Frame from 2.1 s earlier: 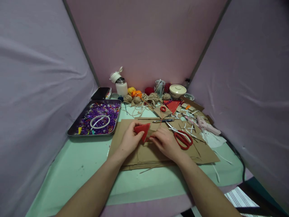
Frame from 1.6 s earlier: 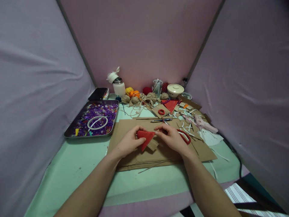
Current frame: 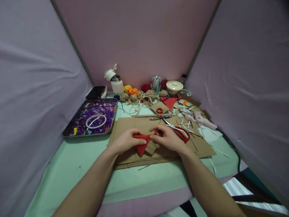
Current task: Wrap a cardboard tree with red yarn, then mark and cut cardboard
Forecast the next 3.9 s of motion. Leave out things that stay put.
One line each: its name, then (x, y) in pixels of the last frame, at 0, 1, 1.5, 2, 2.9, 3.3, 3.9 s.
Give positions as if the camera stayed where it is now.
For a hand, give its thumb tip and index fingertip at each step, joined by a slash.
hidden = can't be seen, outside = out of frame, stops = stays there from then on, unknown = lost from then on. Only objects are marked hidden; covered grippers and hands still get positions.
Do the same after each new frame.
cardboard tree wrapped in red yarn: (143, 144) (140, 126) (137, 125) (136, 126) (140, 137) (137, 133) (136, 130)
loose red yarn strand: (159, 112) (156, 113) (154, 114) (154, 114) (152, 117) stops
left hand: (147, 142)/(146, 140) (139, 124)/(136, 119) (137, 123)/(132, 119) (137, 124)/(134, 120) (143, 134)/(142, 131) (140, 129)/(137, 126) (138, 126)/(134, 123)
right hand: (152, 137)/(150, 132) (148, 136)/(146, 138) (147, 137)/(144, 139) (145, 140)/(144, 140) (146, 140)/(148, 141) (143, 146)/(144, 146) (144, 146)/(145, 147)

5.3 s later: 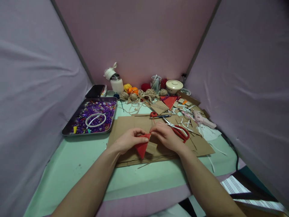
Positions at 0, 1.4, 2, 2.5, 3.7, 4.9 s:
cardboard tree wrapped in red yarn: (144, 146) (136, 141) (144, 134) (145, 134) (145, 136) (149, 127)
loose red yarn strand: (153, 116) hidden (142, 120) (144, 118) (146, 119) (147, 115)
left hand: (150, 140)/(149, 137) (139, 136)/(138, 131) (147, 136)/(151, 134) (147, 135)/(151, 131) (148, 131)/(146, 133) (148, 132)/(147, 130)

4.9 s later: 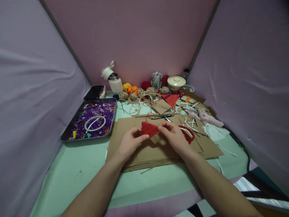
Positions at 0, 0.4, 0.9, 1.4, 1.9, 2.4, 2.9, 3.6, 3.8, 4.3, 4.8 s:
cardboard tree wrapped in red yarn: (150, 130) (151, 129) (150, 131) (147, 135) (146, 137) (146, 138) (149, 132) (149, 154) (149, 154) (148, 156) (149, 149)
left hand: (150, 136)/(148, 132) (150, 135)/(148, 132) (147, 133)/(147, 132) (146, 131)/(144, 129) (143, 128)/(143, 129) (149, 134)/(146, 135) (148, 136)/(145, 137) (154, 150)/(151, 148) (153, 149)/(152, 146) (153, 149)/(153, 146) (151, 142)/(150, 140)
right hand: (158, 127)/(159, 130) (159, 126)/(160, 129) (158, 126)/(159, 129) (156, 129)/(157, 132) (154, 131)/(156, 134) (153, 133)/(155, 136) (158, 127)/(159, 130) (153, 139)/(152, 139) (157, 137)/(155, 135) (157, 135)/(157, 136) (156, 132)/(156, 134)

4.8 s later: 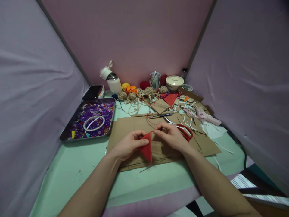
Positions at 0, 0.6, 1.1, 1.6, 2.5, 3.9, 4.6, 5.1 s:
cardboard tree wrapped in red yarn: (147, 147) (139, 128) (138, 128) (140, 133) (146, 147) (138, 130) (142, 142) (144, 146)
loose red yarn strand: (149, 120) (156, 121) (157, 122) (157, 122) (160, 117) stops
left hand: (150, 141)/(148, 138) (137, 124)/(135, 122) (136, 123)/(134, 122) (142, 127)/(139, 127) (151, 140)/(147, 137) (138, 124)/(134, 123) (146, 136)/(144, 134) (149, 139)/(146, 138)
right hand: (155, 131)/(155, 133) (151, 135)/(150, 136) (150, 137)/(149, 138) (148, 145)/(148, 147) (152, 137)/(153, 136) (149, 140)/(148, 140) (151, 138)/(151, 138) (152, 135)/(152, 137)

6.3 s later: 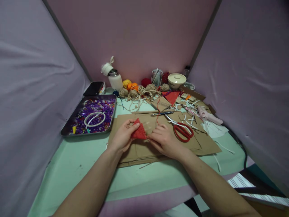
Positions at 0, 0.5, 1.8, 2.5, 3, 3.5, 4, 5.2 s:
cardboard tree wrapped in red yarn: (140, 130) (141, 136) (139, 127) (139, 130) (143, 139) (144, 140) (139, 129) (142, 133)
left hand: (141, 124)/(136, 123) (145, 129)/(142, 127) (139, 122)/(137, 120) (140, 123)/(136, 123) (147, 133)/(144, 132) (148, 133)/(144, 130) (139, 123)/(135, 121) (144, 127)/(140, 124)
right hand: (149, 141)/(148, 141) (149, 139)/(150, 140) (154, 132)/(153, 135) (150, 141)/(151, 143) (150, 140)/(151, 140) (155, 131)/(153, 134) (150, 140)/(150, 142) (155, 130)/(153, 132)

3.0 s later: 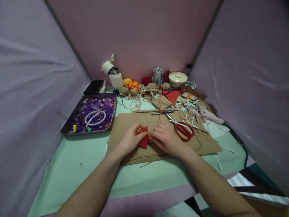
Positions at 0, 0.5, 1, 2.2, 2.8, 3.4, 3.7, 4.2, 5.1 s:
cardboard tree wrapped in red yarn: (144, 138) (145, 139) (140, 128) (143, 132) (142, 132) (144, 141) (144, 138) (140, 128) (144, 137)
left hand: (148, 132)/(145, 131) (149, 132)/(145, 129) (140, 122)/(136, 120) (145, 126)/(141, 123) (144, 125)/(140, 123) (149, 135)/(146, 133) (148, 131)/(144, 129) (141, 121)/(135, 120) (147, 130)/(143, 127)
right hand: (151, 139)/(152, 139) (156, 130)/(154, 132) (151, 139)/(151, 141) (156, 129)/(154, 131) (151, 139)/(150, 140) (154, 132)/(154, 134) (156, 130)/(155, 132) (151, 139)/(151, 141) (157, 128)/(156, 132)

